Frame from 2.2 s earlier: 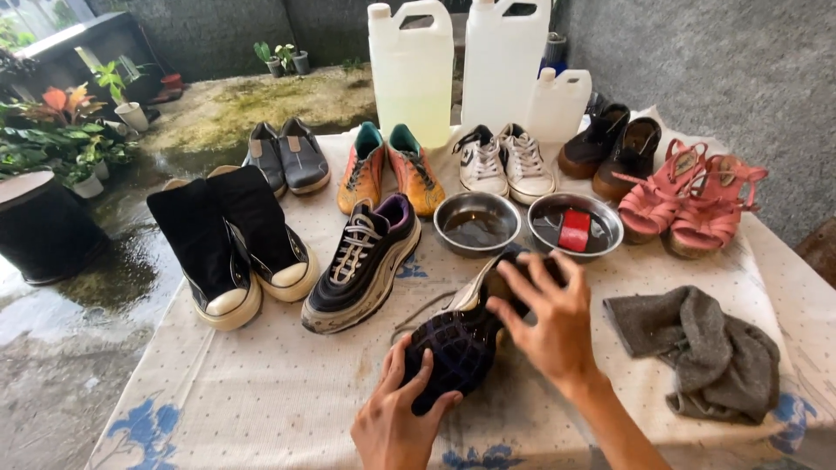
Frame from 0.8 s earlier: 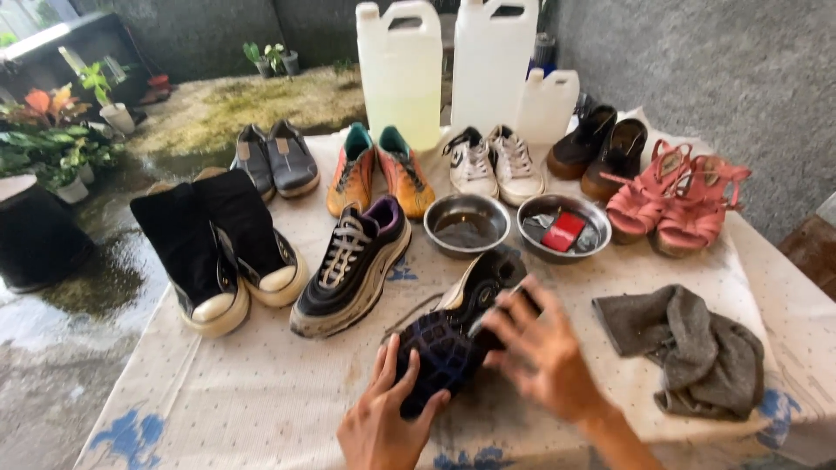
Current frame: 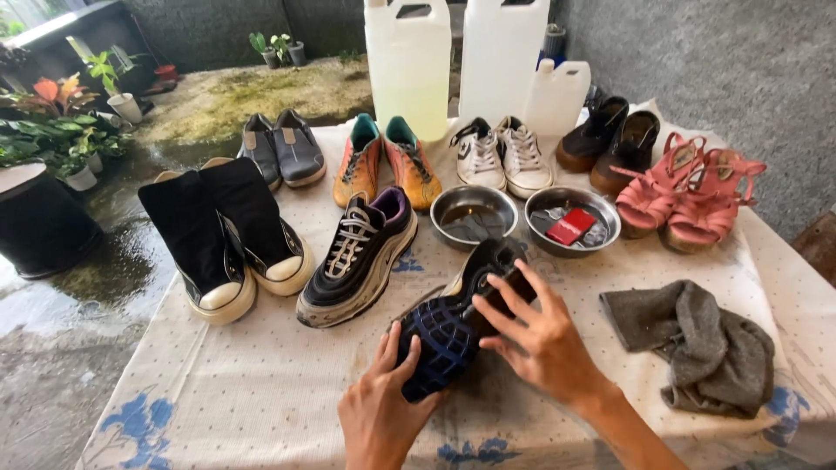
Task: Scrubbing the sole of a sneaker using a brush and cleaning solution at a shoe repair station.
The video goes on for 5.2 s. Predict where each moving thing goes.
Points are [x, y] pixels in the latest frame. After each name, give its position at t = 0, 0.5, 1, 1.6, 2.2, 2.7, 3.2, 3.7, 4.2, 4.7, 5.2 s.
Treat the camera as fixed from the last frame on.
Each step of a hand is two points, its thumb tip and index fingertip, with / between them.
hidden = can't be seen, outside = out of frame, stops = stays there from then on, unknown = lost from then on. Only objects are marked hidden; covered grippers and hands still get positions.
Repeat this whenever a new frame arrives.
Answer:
dark scrub brush: [502, 300] [501, 300] [509, 293] [495, 305] [502, 287] [498, 295] [504, 297] [502, 299] [505, 295] [517, 284] [525, 255]
left hand: [442, 395]/[418, 337] [454, 384]/[419, 339] [457, 384]/[423, 342] [456, 389]/[422, 342] [455, 387]/[424, 340] [454, 387]/[425, 342] [455, 382]/[421, 339] [456, 383]/[422, 340] [455, 378]/[420, 337] [453, 380]/[422, 329] [473, 357]/[441, 312]
right hand: [478, 342]/[473, 299] [475, 341]/[469, 299] [481, 335]/[472, 296] [475, 347]/[462, 305] [472, 327]/[463, 288] [479, 337]/[466, 298] [488, 339]/[481, 303] [484, 337]/[481, 300] [485, 335]/[483, 295] [491, 326]/[488, 282] [507, 279]/[499, 242]

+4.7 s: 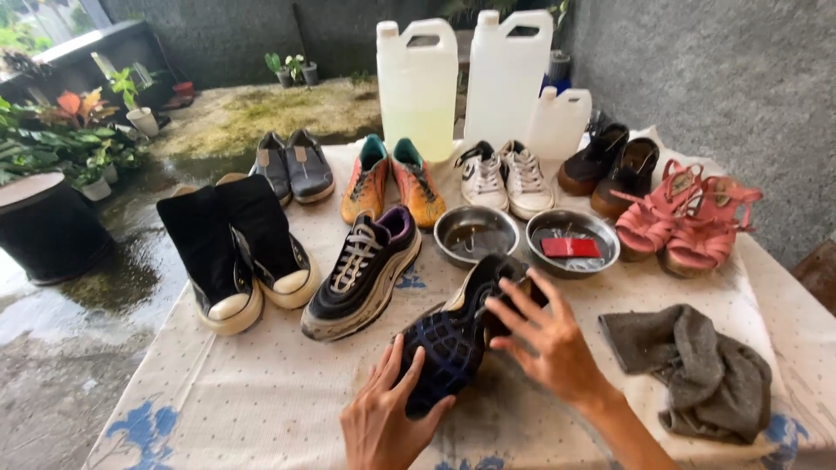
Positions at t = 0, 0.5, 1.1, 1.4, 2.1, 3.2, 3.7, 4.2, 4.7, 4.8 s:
black sneaker with navy tread: [462, 332] [469, 325] [467, 326] [470, 326] [468, 322] stops
dark scrub brush: [517, 303] [526, 275] [513, 281] [503, 286] [528, 255] [538, 266] [540, 274] [543, 273] [554, 262] [547, 266]
left hand: [453, 397]/[424, 345] [473, 374]/[443, 329] stops
right hand: [491, 344]/[489, 301] [507, 298]/[500, 262] [488, 317]/[481, 279] [482, 323]/[477, 283] [498, 263]/[507, 233] [516, 285]/[513, 249] [525, 312]/[517, 272] [522, 306]/[522, 266] [533, 287]/[534, 252] [530, 292]/[531, 255]

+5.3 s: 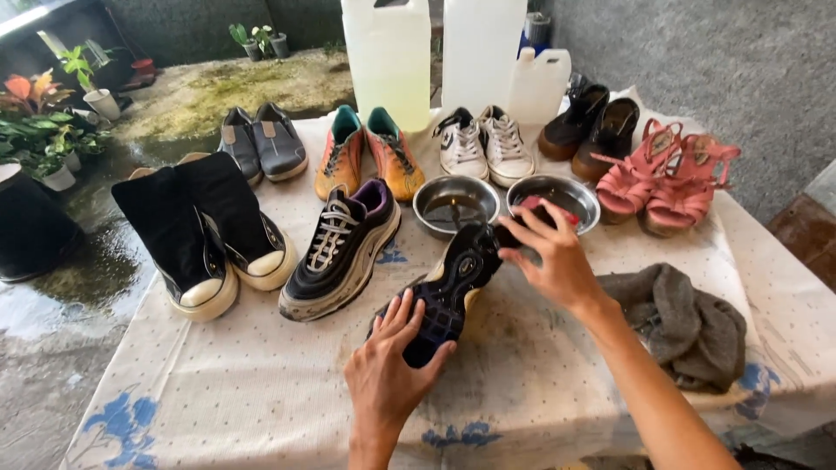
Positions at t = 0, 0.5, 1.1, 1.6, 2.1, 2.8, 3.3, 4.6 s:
dark scrub brush: [522, 228] [516, 228] [510, 216] [509, 224] [503, 222] [503, 220] [497, 227] [498, 238]
right hand: [500, 254]/[500, 217] [481, 249]/[483, 216] [483, 232]/[498, 197] [479, 239]/[491, 206] [488, 228]/[490, 205] [485, 234]/[495, 203] [484, 240]/[485, 208] [488, 253]/[486, 222]

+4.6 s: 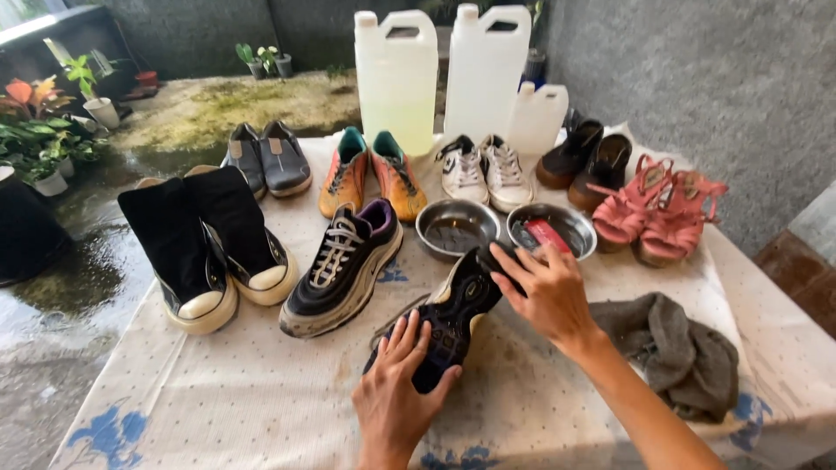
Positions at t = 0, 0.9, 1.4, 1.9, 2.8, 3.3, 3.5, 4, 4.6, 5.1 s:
black sneaker with navy tread: [452, 315] [452, 319] [450, 317] [448, 319] [456, 316] [435, 369] [435, 367] [426, 363] stops
dark scrub brush: [503, 262] [487, 262] [489, 284] [485, 282] [504, 268] [547, 319] [503, 375] [467, 370] [480, 339] [481, 339]
left hand: [459, 366]/[430, 322] [459, 367]/[428, 320] [459, 367]/[430, 323] [460, 367]/[429, 322] [474, 382]/[433, 312] [414, 433]/[400, 348] [414, 428]/[402, 352] [407, 423]/[396, 348] stops
right hand: [493, 276]/[492, 246] [479, 262]/[465, 242] [475, 316]/[478, 226] [462, 299]/[463, 256] [485, 291]/[482, 241] [548, 341]/[541, 288] [470, 398]/[486, 360] [432, 400]/[437, 358] [445, 355]/[449, 317] [449, 358]/[453, 318]

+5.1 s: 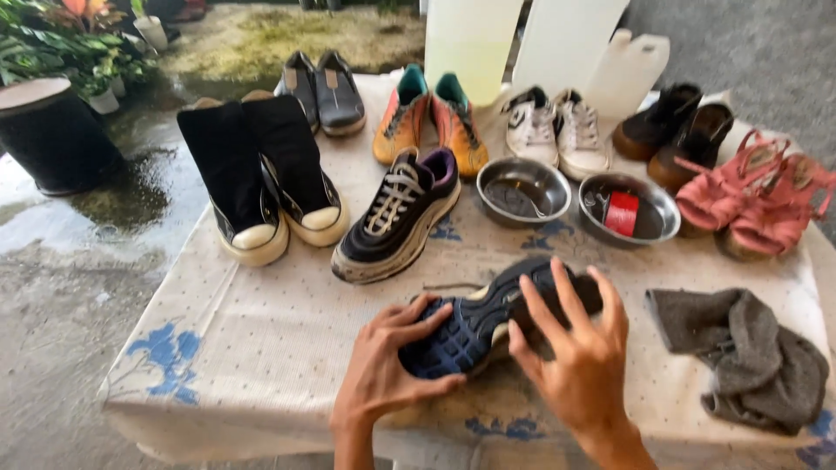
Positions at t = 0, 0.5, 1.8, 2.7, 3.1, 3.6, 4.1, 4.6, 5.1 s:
black sneaker with navy tread: [486, 321] [482, 321] [483, 323] [484, 320] [484, 323] [485, 327] [486, 338] stops
dark scrub brush: [554, 308] [548, 315] [556, 314] [545, 314] [516, 335] [557, 305] [532, 328] [550, 336] [604, 308]
left hand: [463, 381]/[448, 304] [462, 382]/[448, 303] [467, 387]/[452, 309] [467, 382]/[453, 305] [464, 382]/[455, 308] [469, 387]/[457, 311] [466, 393]/[461, 319] stops
right hand: [514, 323]/[523, 282] [503, 339]/[514, 293] [506, 326]/[525, 276] [504, 323]/[517, 283] [474, 361]/[478, 314] [514, 317]/[524, 276] [490, 354]/[492, 306] [505, 353]/[512, 311] [564, 334]/[577, 289]

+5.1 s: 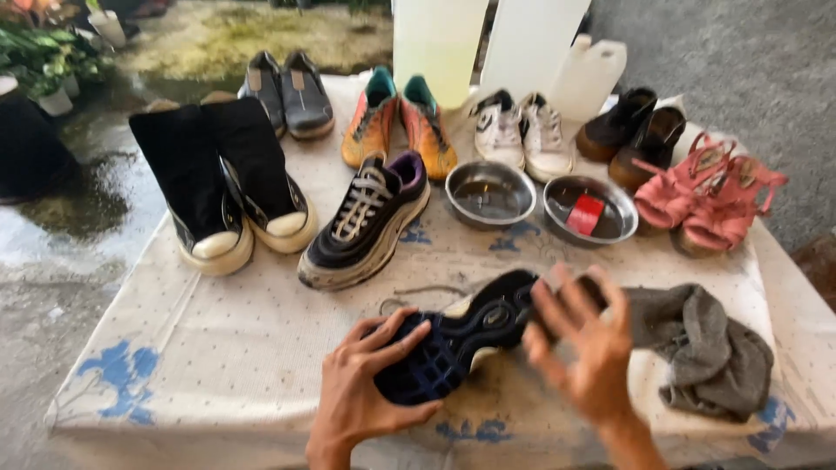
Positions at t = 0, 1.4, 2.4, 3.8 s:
dark scrub brush: [567, 307] [540, 269] [488, 276] [532, 189]
right hand: [530, 334]/[541, 289] [521, 279]/[514, 246] [447, 298]/[454, 262] [510, 197]/[513, 169]

